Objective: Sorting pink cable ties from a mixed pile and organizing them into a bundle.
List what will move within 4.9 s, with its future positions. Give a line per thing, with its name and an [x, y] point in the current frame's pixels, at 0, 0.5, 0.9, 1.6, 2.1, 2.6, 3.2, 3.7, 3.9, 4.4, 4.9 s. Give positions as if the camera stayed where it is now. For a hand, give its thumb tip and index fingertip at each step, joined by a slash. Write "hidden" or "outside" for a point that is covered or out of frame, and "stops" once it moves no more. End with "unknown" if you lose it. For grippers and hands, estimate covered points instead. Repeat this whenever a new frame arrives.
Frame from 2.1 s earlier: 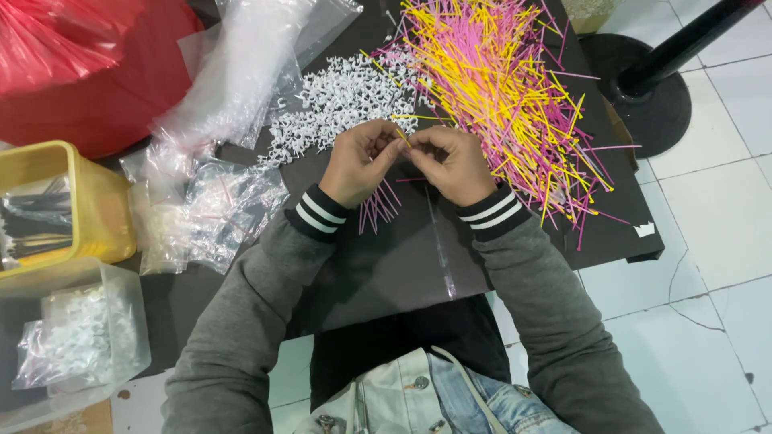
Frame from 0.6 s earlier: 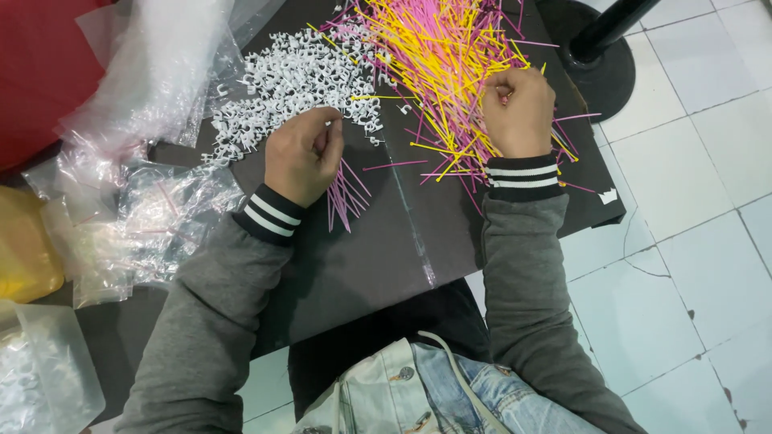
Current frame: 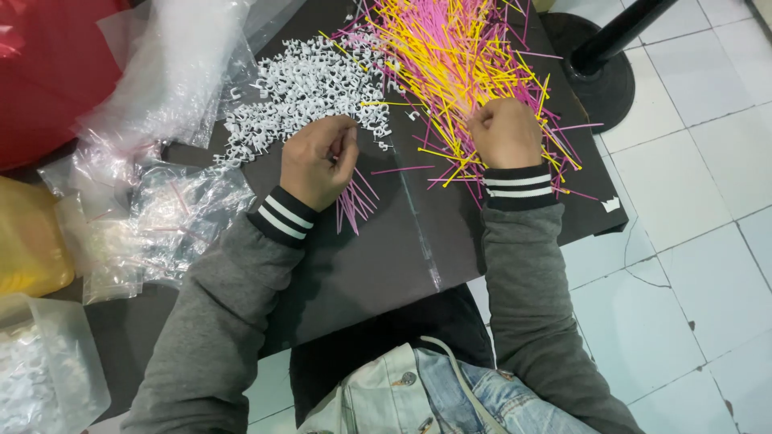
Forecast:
pink cable tie: hidden [476, 77] [477, 76] [477, 86] [456, 98] [350, 186] hidden hidden hidden hidden hidden
pink cable tie: hidden hidden hidden hidden hidden hidden hidden hidden [467, 93] [454, 85] [451, 84]
left hand: [350, 132]/[357, 124] [352, 133]/[357, 125] [354, 135]/[358, 133] [361, 140]/[366, 137] [353, 135]/[359, 134] [322, 142]/[321, 135] [337, 131]/[340, 125] [444, 104]/[442, 104] [450, 105]/[453, 103] [451, 91]/[450, 86] [451, 91]/[451, 90]
right hand: [475, 124]/[475, 123] [475, 100]/[475, 101] [477, 91]/[476, 98] [486, 78]/[489, 83] [470, 85]/[469, 87] [364, 192]/[358, 189] [458, 119]/[475, 119] [475, 107]/[475, 109] [477, 97]/[483, 96] [455, 95]/[462, 105] [450, 105]/[458, 110]

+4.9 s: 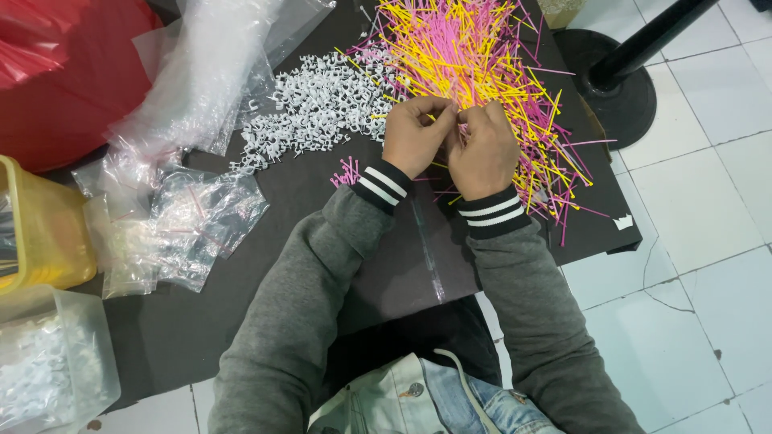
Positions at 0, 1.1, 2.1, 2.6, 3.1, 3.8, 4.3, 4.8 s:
pink cable tie: [455, 101] [423, 76] [355, 181] [369, 187] stops
dark pink cable tie: [412, 181] [412, 181] [410, 171] [410, 166] [409, 156] stops
left hand: [454, 107]/[455, 106] [426, 73]/[430, 83] [327, 167]/[324, 166] [335, 172]/[331, 171] [358, 185]/[358, 179] [503, 193]/[509, 188] [493, 181]/[493, 181] [496, 172]/[492, 173]
right hand: [453, 121]/[461, 126] [462, 121]/[474, 106] [367, 187]/[369, 190] [411, 167]/[415, 166] [528, 179]/[529, 173] [520, 211]/[525, 194] [506, 202]/[513, 187] [498, 189]/[499, 190]

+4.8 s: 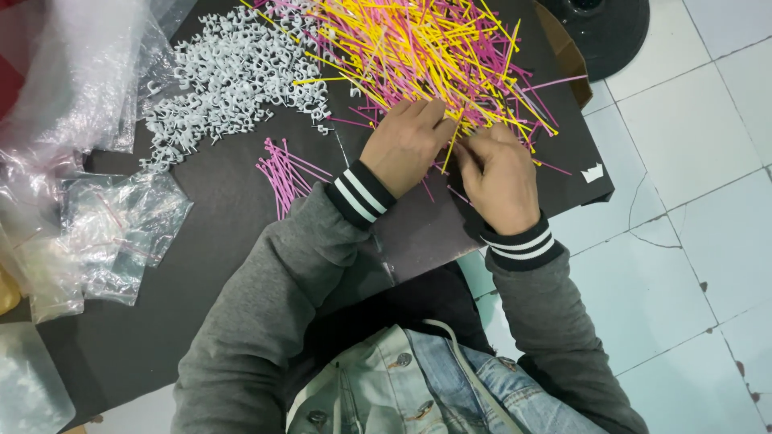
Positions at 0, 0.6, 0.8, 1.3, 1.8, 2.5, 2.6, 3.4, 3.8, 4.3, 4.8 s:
pink cable tie: hidden [440, 116] [438, 108] [428, 91] [428, 94] [425, 93] [430, 92] [453, 100] [472, 94] [448, 99] [431, 109]
pink cable tie: [460, 197] [460, 197] [460, 197] hidden hidden [464, 123] [464, 116] [456, 110] [466, 103] [448, 105] [437, 114]
left hand: [450, 131]/[445, 131] [446, 117]/[444, 121] [443, 107]/[448, 111] [428, 93]/[433, 105] [429, 98]/[436, 109] [429, 93]/[437, 104] [433, 95]/[444, 102] [449, 109]/[452, 89] [457, 122]/[462, 111] [441, 108]/[441, 85] [429, 102]/[435, 96]
right hand: [456, 148]/[457, 149] [461, 136]/[454, 138] [457, 141]/[456, 130] [452, 177]/[454, 170] [450, 178]/[458, 167] [469, 134]/[470, 118] [464, 127]/[465, 109] [460, 123]/[454, 140] [468, 107]/[463, 120] [441, 115]/[432, 127] [442, 129]/[436, 129]

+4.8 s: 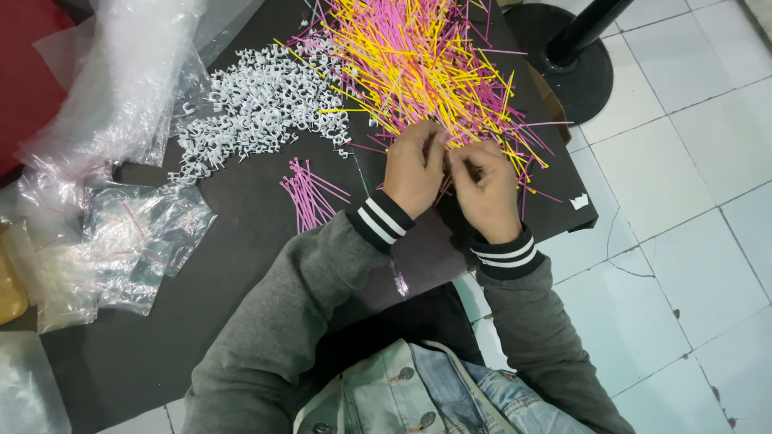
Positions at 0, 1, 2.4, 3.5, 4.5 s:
left hand: [443, 134]/[447, 129] [444, 158]/[446, 167] [296, 171]/[299, 173] [391, 120]/[388, 119] [410, 89]/[416, 95]
right hand: [453, 158]/[447, 157] [455, 132]/[463, 107] [412, 108]/[419, 116] [422, 98]/[428, 102] [418, 98]/[423, 102]

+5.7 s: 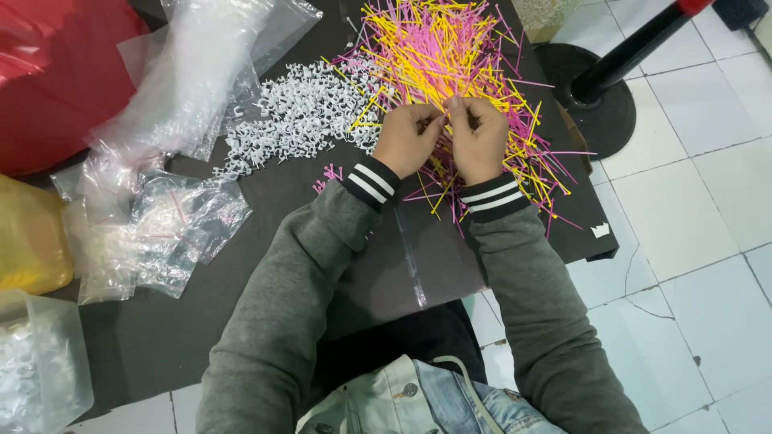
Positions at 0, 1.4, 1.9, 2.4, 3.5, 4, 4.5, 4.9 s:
pink cable tie: [448, 108] [384, 184] [358, 191] hidden hidden hidden hidden hidden
left hand: [439, 119]/[447, 118] [380, 146]/[371, 148] [326, 178]/[312, 189] [407, 158]/[401, 166] [410, 96]/[416, 102] [402, 80]/[399, 104] [411, 92]/[397, 116] [413, 94]/[399, 119]
right hand: [457, 96]/[447, 105] [378, 180]/[383, 184] [356, 176]/[374, 187] [446, 111]/[463, 111] [440, 103]/[440, 104] [459, 149]/[463, 152] [461, 144]/[470, 155] [478, 140]/[479, 147]

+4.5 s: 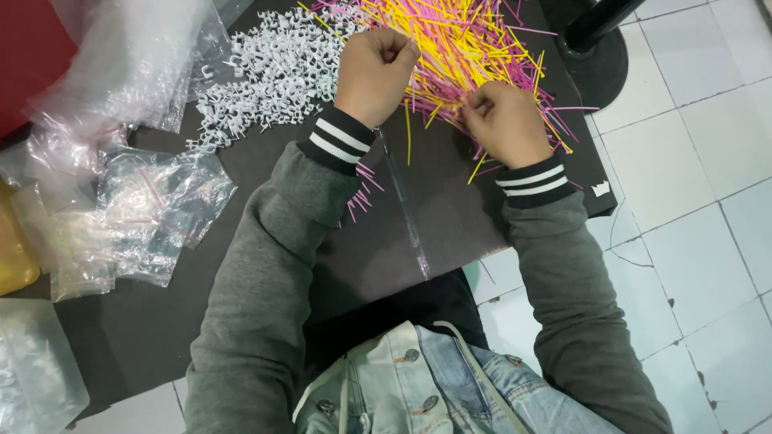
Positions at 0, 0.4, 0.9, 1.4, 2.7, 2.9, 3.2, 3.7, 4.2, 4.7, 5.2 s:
small bunch of pink cable ties: hidden hidden [429, 102] [455, 112] [451, 126] [456, 120] [441, 111] [413, 67] [419, 70] [434, 84] [442, 94]
left hand: [413, 43]/[398, 73] [415, 46]/[400, 77] [433, 72]/[425, 99] [454, 98]/[455, 99] [450, 108]/[454, 112] [451, 107]/[458, 109] [452, 100]/[455, 104] [414, 65]/[416, 77] [419, 73]/[419, 90] [433, 90]/[441, 90] [440, 93]/[445, 95]
right hand: [465, 102]/[475, 115] [485, 98]/[487, 106] [478, 105]/[487, 123] [463, 119]/[458, 122] [489, 117]/[498, 98] [463, 110]/[478, 87] [448, 91]/[460, 80] [454, 109]/[466, 118] [470, 103]/[475, 114] [471, 103]/[467, 105] [448, 109]/[448, 114]

